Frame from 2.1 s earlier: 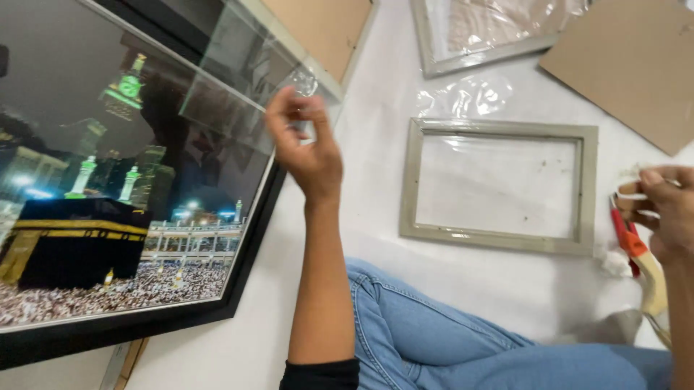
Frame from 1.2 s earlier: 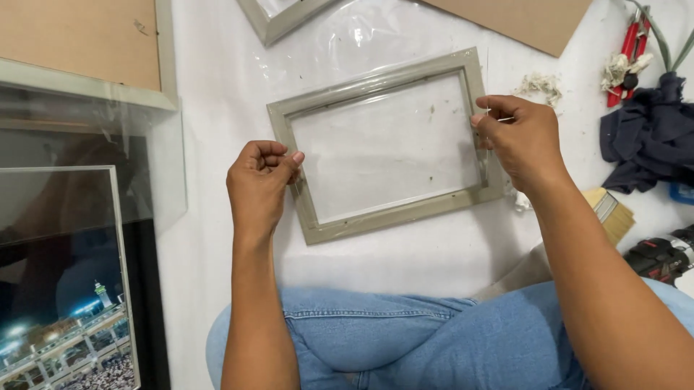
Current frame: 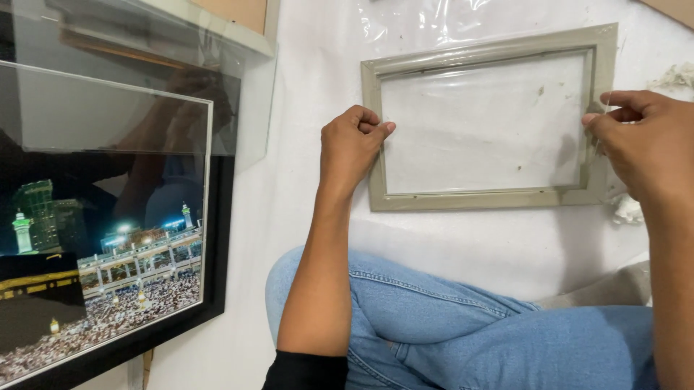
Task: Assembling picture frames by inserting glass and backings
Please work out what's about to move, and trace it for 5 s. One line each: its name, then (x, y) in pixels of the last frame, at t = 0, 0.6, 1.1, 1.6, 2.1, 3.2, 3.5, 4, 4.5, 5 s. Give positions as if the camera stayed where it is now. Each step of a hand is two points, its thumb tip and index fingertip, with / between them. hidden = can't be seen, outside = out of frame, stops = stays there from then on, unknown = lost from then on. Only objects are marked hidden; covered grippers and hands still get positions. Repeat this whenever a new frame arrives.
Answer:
left hand: (389, 128)/(379, 129) (392, 125)/(380, 133) (388, 126)/(380, 132) (374, 127)/(373, 134) (378, 129)/(375, 130) (385, 132)/(378, 136) (384, 128)/(379, 133) stops
right hand: (593, 122)/(610, 99) (598, 129)/(607, 108) (602, 131)/(605, 114) (587, 128)/(592, 119) (584, 131)/(593, 121) (592, 132)/(594, 127) (598, 129)/(595, 128) (596, 126)/(595, 124) (603, 121)/(602, 121) (616, 97)/(606, 107)

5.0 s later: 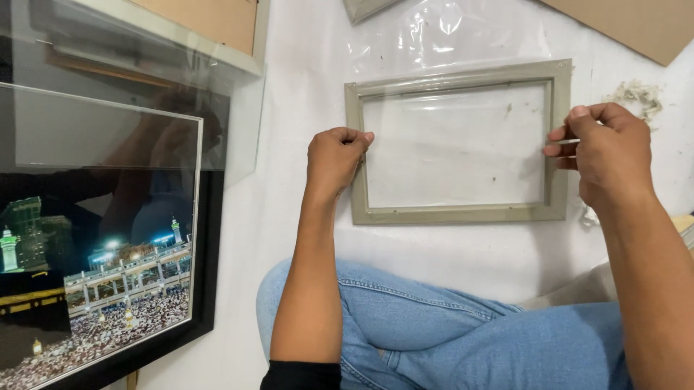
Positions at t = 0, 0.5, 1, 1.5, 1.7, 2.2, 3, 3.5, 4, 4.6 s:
clear glass pane: (462, 141) (465, 145) (462, 145) (462, 142) (463, 142) (459, 144) (462, 146) (463, 136) (198, 245) (134, 319)
left hand: (371, 137)/(367, 148) (370, 142)/(365, 156) (370, 143)/(364, 151) (370, 140)/(366, 149) (368, 141)/(365, 151) (369, 142)/(362, 151) (370, 141)/(366, 158) (362, 112)/(344, 136) (84, 364)/(67, 358) outside/(146, 383)
right hand: (580, 111)/(571, 120) (561, 125)/(570, 127) (562, 124)/(575, 122) (562, 127)/(574, 122) (562, 128)/(574, 124) (556, 129)/(570, 123) (556, 130)/(568, 125) (570, 118)/(582, 105) (342, 133)/(336, 126) (166, 259)/(159, 247)

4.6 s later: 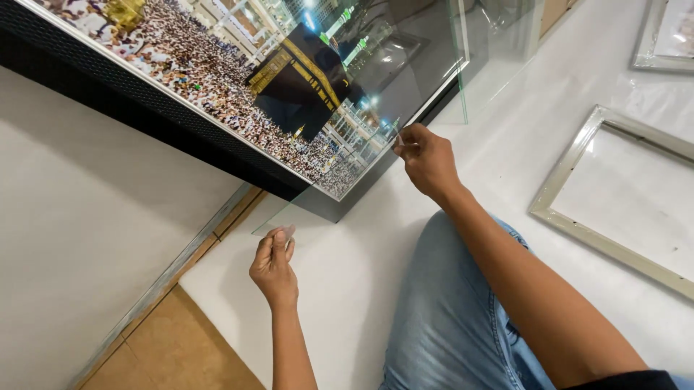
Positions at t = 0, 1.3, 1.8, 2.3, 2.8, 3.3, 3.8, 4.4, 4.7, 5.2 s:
clear glass pane: (331, 173) (312, 179) stops
clear glass pane: (490, 52) (491, 29) (497, 39) (480, 45) (477, 59) outside (670, 251) (651, 248) (646, 247) (640, 246)
left hand: (279, 233)/(282, 228) outside outside outside outside outside (647, 188)/(637, 191) (625, 199)/(612, 199) stops
right hand: (395, 151)/(397, 139) (622, 292)/(612, 282) (620, 298)/(610, 288) (631, 298)/(618, 288) (686, 295)/(660, 284) outside outside outside outside outside

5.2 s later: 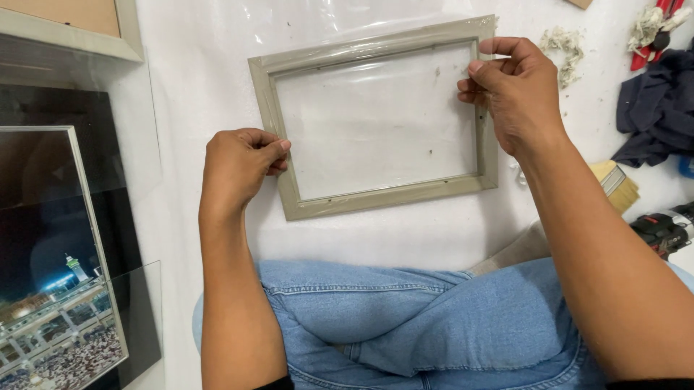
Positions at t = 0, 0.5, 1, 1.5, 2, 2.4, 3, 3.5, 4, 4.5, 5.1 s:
left hand: (287, 146)/(283, 149) (286, 147)/(285, 153) (280, 148)/(280, 156) (284, 146)/(284, 154) (286, 142)/(284, 148) (286, 146)/(278, 141) (287, 130)/(290, 141) (278, 122)/(283, 119) (283, 125)/(285, 118) (279, 122)/(284, 117) (283, 117)/(288, 113)
right hand: (474, 63)/(481, 46) (471, 66)/(477, 51) (474, 63)/(482, 44) (473, 68)/(478, 54) (474, 67)/(478, 50) (480, 75)/(484, 59) (481, 74)/(489, 54) (479, 72)/(488, 51) (474, 70)/(480, 60) (474, 70)/(482, 60) (491, 92)/(507, 75)

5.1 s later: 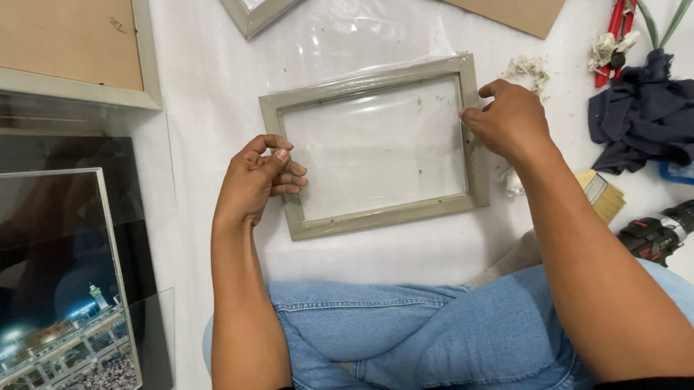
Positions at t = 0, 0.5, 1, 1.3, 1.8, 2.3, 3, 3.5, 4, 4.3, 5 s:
clear glass pane: (373, 148) (372, 148) (373, 150) (373, 149) (372, 149) (373, 150) (365, 151) (362, 151) stops
left hand: (284, 150)/(288, 146) (284, 150)/(288, 146) (282, 157)/(287, 155) (283, 158)/(288, 156) (283, 157)/(286, 156) (282, 155)/(286, 153) (267, 156)/(268, 152) (256, 158)/(258, 156) (250, 160)/(254, 158) stops

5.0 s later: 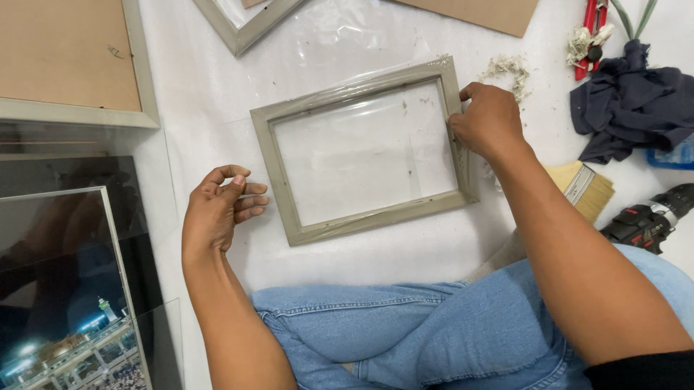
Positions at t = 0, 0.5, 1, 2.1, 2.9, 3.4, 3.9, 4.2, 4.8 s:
left hand: (239, 174)/(243, 173) (239, 162)/(249, 174) (237, 169)/(248, 179) (244, 173)/(240, 184) (246, 175)/(243, 180) (253, 177)/(245, 184) (276, 184)/(241, 180) stops

